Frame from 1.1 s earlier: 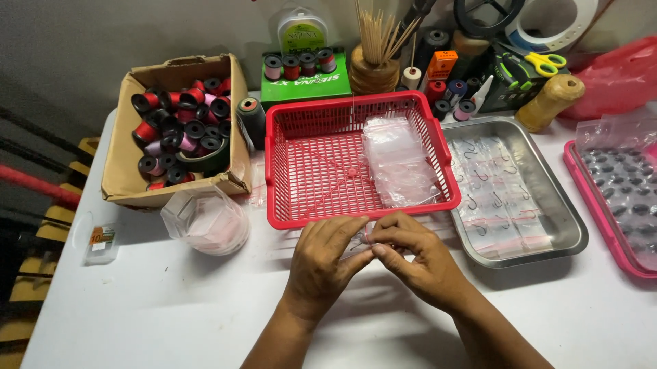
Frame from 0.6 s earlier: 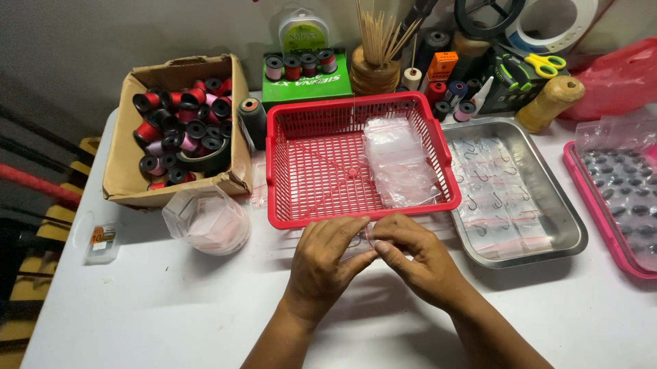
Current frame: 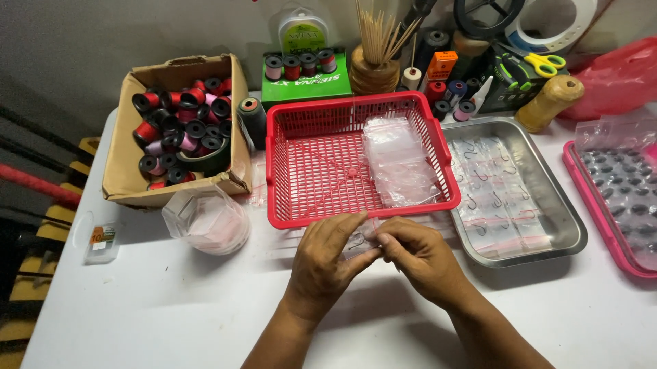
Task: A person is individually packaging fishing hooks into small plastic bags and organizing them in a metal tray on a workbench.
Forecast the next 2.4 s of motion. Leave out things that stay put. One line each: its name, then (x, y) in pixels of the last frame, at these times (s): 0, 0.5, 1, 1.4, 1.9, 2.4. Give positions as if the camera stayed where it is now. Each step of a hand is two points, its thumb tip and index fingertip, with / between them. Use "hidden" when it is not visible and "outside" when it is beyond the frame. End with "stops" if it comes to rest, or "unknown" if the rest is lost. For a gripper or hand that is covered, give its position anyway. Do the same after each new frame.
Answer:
small clear zip bag with fishing hook: (362, 239) (376, 233) (378, 234) (377, 239) (372, 244) (372, 242)
left hand: (381, 251)/(364, 214) (379, 248)/(367, 218) (375, 240)/(373, 239) (384, 248)/(381, 239) (370, 235)/(371, 235) (374, 240)/(373, 238)
right hand: (381, 237)/(367, 242) (403, 226)/(389, 231) (387, 232)/(389, 224) (393, 227)/(393, 229) (381, 236)/(382, 235) (386, 235)/(387, 233)

